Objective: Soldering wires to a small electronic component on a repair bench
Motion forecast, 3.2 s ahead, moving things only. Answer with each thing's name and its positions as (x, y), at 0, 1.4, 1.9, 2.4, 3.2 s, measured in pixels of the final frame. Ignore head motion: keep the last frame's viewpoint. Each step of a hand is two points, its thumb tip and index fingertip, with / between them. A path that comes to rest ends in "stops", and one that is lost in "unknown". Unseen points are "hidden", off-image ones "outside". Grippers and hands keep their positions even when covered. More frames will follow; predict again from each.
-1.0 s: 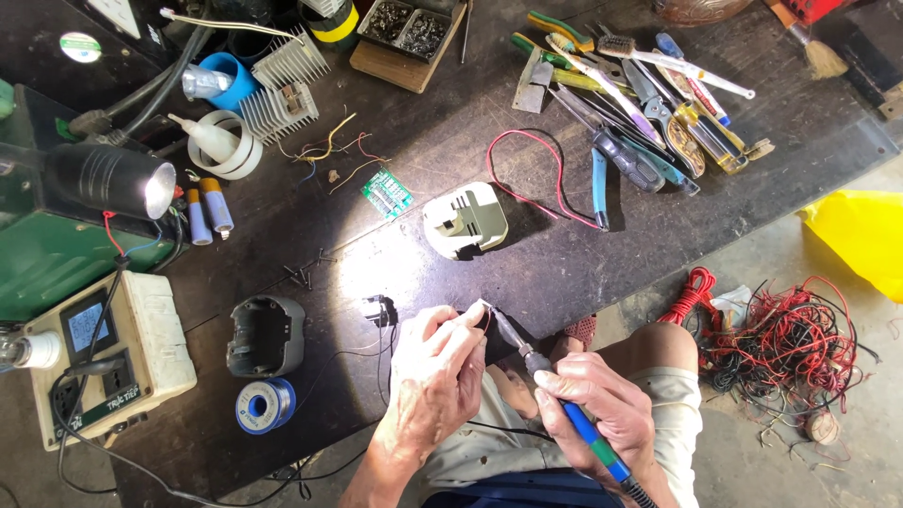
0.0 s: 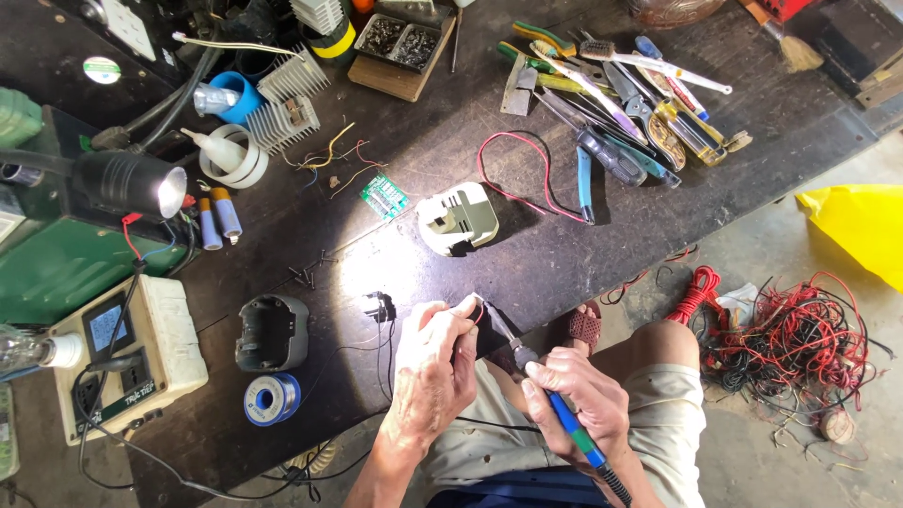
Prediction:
blue-handled soldering iron: (549, 391) (612, 390) (638, 393) (621, 392) (624, 360)
short thin red wire: (478, 315) (444, 300) (447, 289) (424, 303) (424, 303)
left hand: (468, 333)/(472, 331) (436, 315)/(444, 314) (428, 338)/(418, 320) (437, 385)/(431, 372) (522, 427)/(534, 422)
right hand: (529, 384)/(534, 375) (595, 391)/(600, 366) (632, 402)/(638, 379) (628, 408)/(636, 385) (625, 386)/(633, 359)

